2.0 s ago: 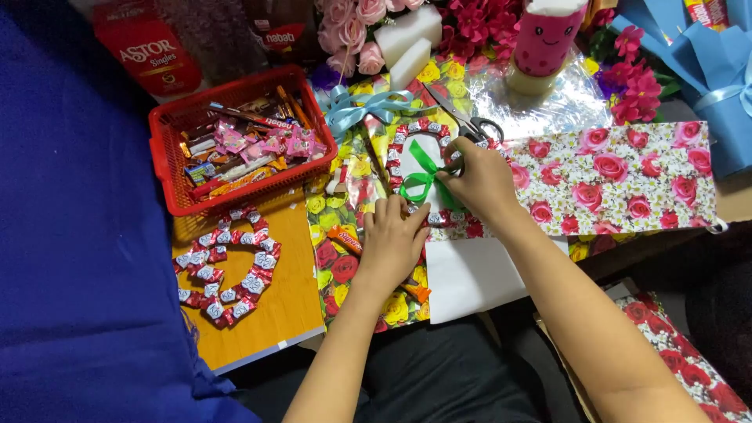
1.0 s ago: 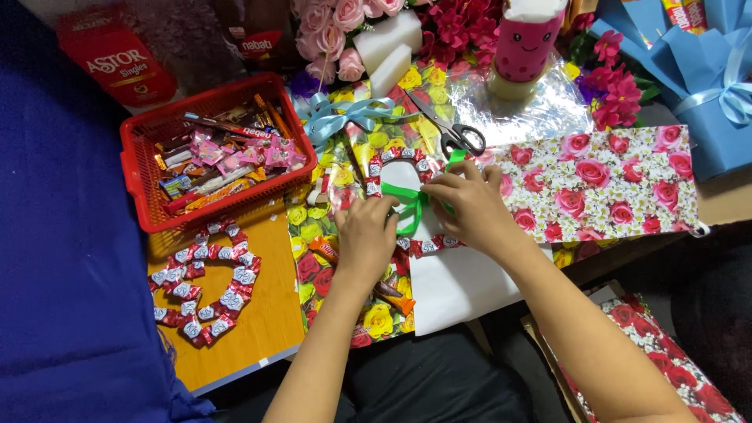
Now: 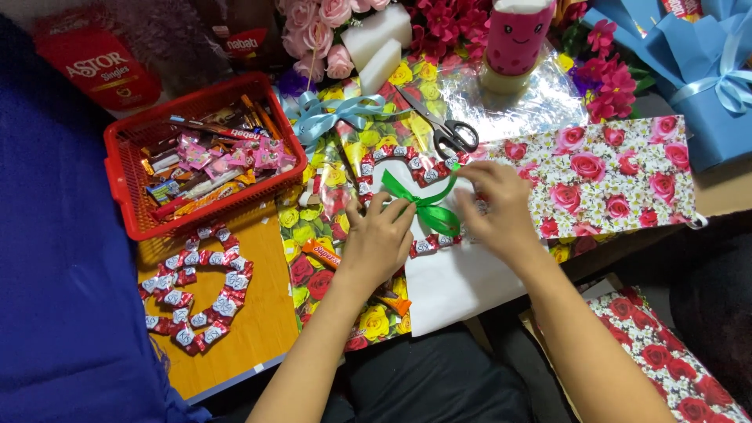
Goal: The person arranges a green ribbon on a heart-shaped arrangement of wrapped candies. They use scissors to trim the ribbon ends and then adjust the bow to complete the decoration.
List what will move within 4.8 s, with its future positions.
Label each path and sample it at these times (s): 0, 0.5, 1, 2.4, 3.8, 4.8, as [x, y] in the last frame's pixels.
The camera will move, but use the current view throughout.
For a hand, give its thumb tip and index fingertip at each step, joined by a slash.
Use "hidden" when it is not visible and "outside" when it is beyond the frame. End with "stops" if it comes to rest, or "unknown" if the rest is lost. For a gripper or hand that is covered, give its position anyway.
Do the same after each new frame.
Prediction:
green ribbon bow: [419, 204] [415, 203] [420, 203] [339, 247] [324, 270] [316, 274]
candy heart with white backing: [421, 200] [420, 200] [421, 199] [340, 252] [317, 269] [307, 276]
left hand: [403, 227]/[413, 209] [410, 221]/[410, 212] [412, 209]/[385, 184] [336, 255]/[262, 208] [329, 296]/[325, 275] [303, 322]/[297, 310]
right hand: [454, 189]/[453, 175] [469, 192]/[486, 164] [466, 185]/[467, 160] [379, 208]/[378, 175] [344, 300]/[353, 288] [329, 275]/[324, 270]

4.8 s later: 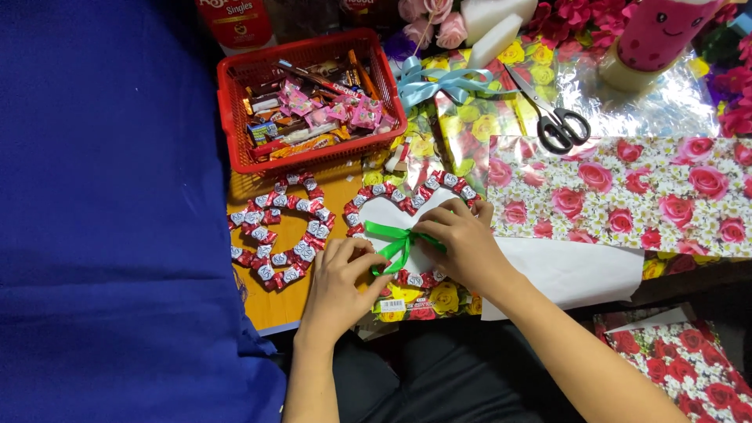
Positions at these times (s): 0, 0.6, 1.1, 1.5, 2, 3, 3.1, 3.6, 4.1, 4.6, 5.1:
green ribbon bow: [408, 235] [423, 228] [468, 223] [455, 239] [454, 251] [441, 254] [435, 253] [366, 225] [382, 221] [399, 238] [413, 244]
small strip of white foam tape: [397, 156] [397, 156] [397, 156] [397, 156] [397, 156] [397, 156] [397, 156] [397, 156] [399, 157] [450, 169] [449, 251]
left hand: [389, 278]/[385, 266] [394, 266]/[387, 265] [412, 238]/[434, 229] [446, 250]/[444, 244] [447, 254]/[445, 251] [440, 258]/[444, 247] [440, 262]/[440, 252] [370, 234]/[357, 225] [386, 230]/[368, 232] [401, 241]/[387, 247] [460, 256]/[457, 254]
right hand: [419, 239]/[414, 233] [438, 233]/[431, 221] [489, 228]/[497, 219] [459, 250]/[455, 240] [467, 257]/[461, 248] [446, 253]/[450, 250] [440, 254]/[442, 246] [430, 174]/[426, 158] [395, 171]/[401, 150] [442, 195]/[455, 156] [462, 287]/[472, 229]

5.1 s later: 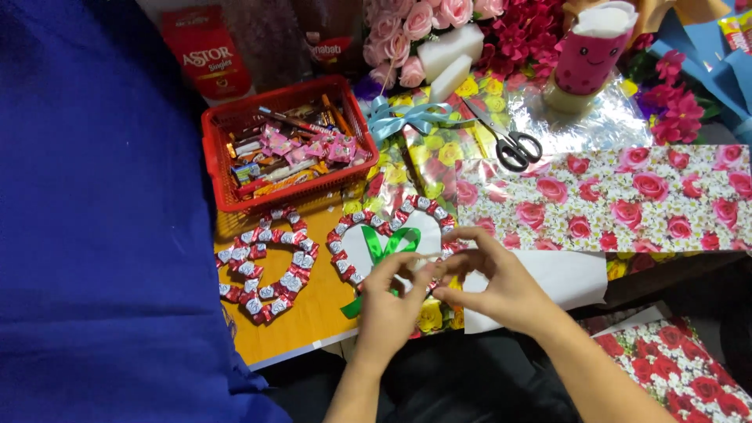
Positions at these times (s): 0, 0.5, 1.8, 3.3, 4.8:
black-handled scissors: [502, 139] [498, 137] [428, 299] [428, 290] [432, 269]
small strip of white foam tape: [421, 264] [349, 255] [370, 279] [368, 277] [353, 265]
left hand: [431, 268]/[429, 267] [360, 255]/[364, 255] [388, 273]/[394, 273] [383, 273]/[393, 276] [349, 273]/[357, 257]
right hand: [436, 297]/[440, 243] [513, 157]/[519, 133] [458, 353]/[424, 296] [437, 330]/[428, 284] [447, 308]/[440, 264]

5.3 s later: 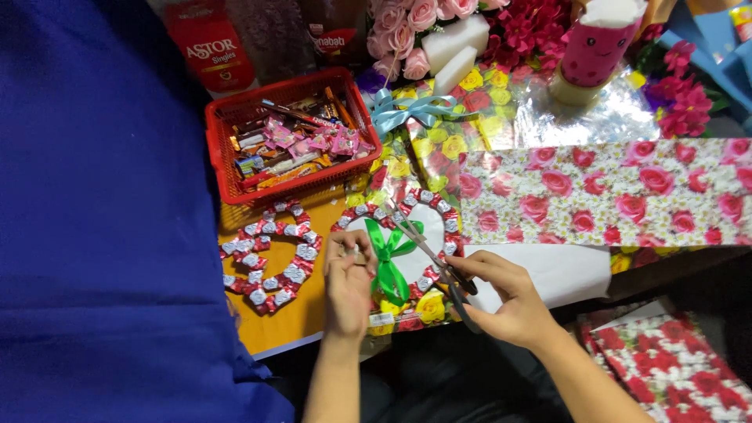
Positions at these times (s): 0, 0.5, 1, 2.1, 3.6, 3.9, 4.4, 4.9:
green ribbon bow: [384, 255] [384, 255] [384, 255] [384, 255] [388, 248] [389, 253] [394, 253] [413, 255]
black-handled scissors: [437, 261] [447, 248] [442, 250] [525, 178] stops
small strip of white foam tape: [354, 251] [339, 227] [324, 204] stops
left hand: [357, 258]/[355, 248] [342, 207]/[336, 188] [423, 247]/[408, 224] [355, 247]/[350, 228] [398, 256]/[374, 249] [401, 259]/[379, 269] [401, 263]/[391, 265] [405, 259]/[408, 264]
right hand: [457, 301]/[445, 257] [471, 291]/[468, 246] [461, 288]/[467, 244] [543, 210]/[555, 193] [462, 248]/[456, 242] [467, 258]/[460, 249] [460, 258]/[455, 246] [438, 278]/[456, 246]

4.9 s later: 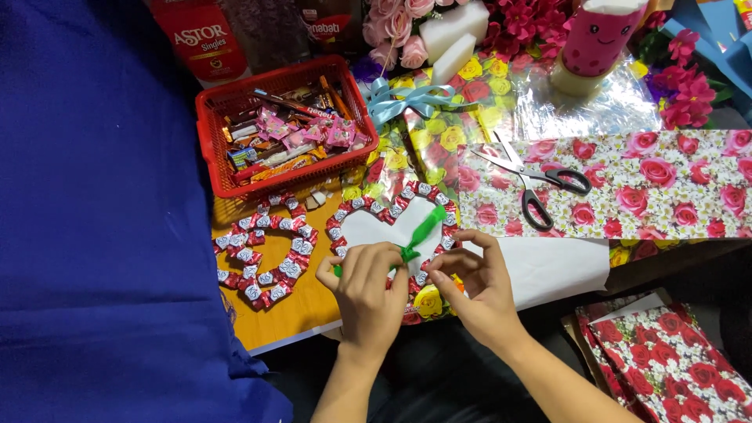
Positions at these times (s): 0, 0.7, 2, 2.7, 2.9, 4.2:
green ribbon bow: [408, 253] [450, 246] [437, 275] [437, 273] [433, 277] [425, 260]
left hand: [400, 256]/[403, 262] [434, 283]/[424, 271] [435, 284]/[422, 264] [434, 286]/[424, 265] [444, 287]/[426, 263] [431, 275]/[425, 251]
right hand: [433, 275]/[452, 242] [456, 255]/[489, 229] [450, 277]/[464, 248] [451, 278]/[473, 251] [447, 282]/[467, 253] [438, 273]/[432, 262]

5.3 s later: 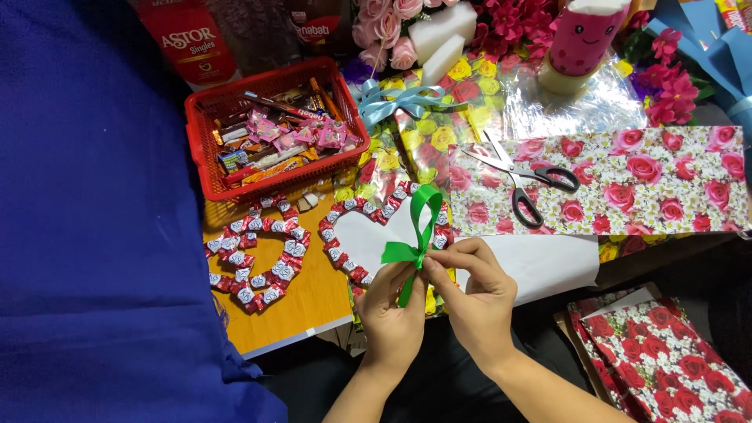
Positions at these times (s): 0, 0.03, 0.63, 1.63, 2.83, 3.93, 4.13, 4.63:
left hand: [429, 276]/[419, 256] [429, 275]/[419, 257] [432, 280]/[422, 261] [433, 276]/[428, 255] [417, 267]/[418, 249] stops
right hand: [429, 264]/[429, 251] [429, 264]/[429, 251] [431, 264]/[444, 239] [433, 264]/[449, 242] [444, 275]/[424, 263] [433, 281]/[421, 263] stops

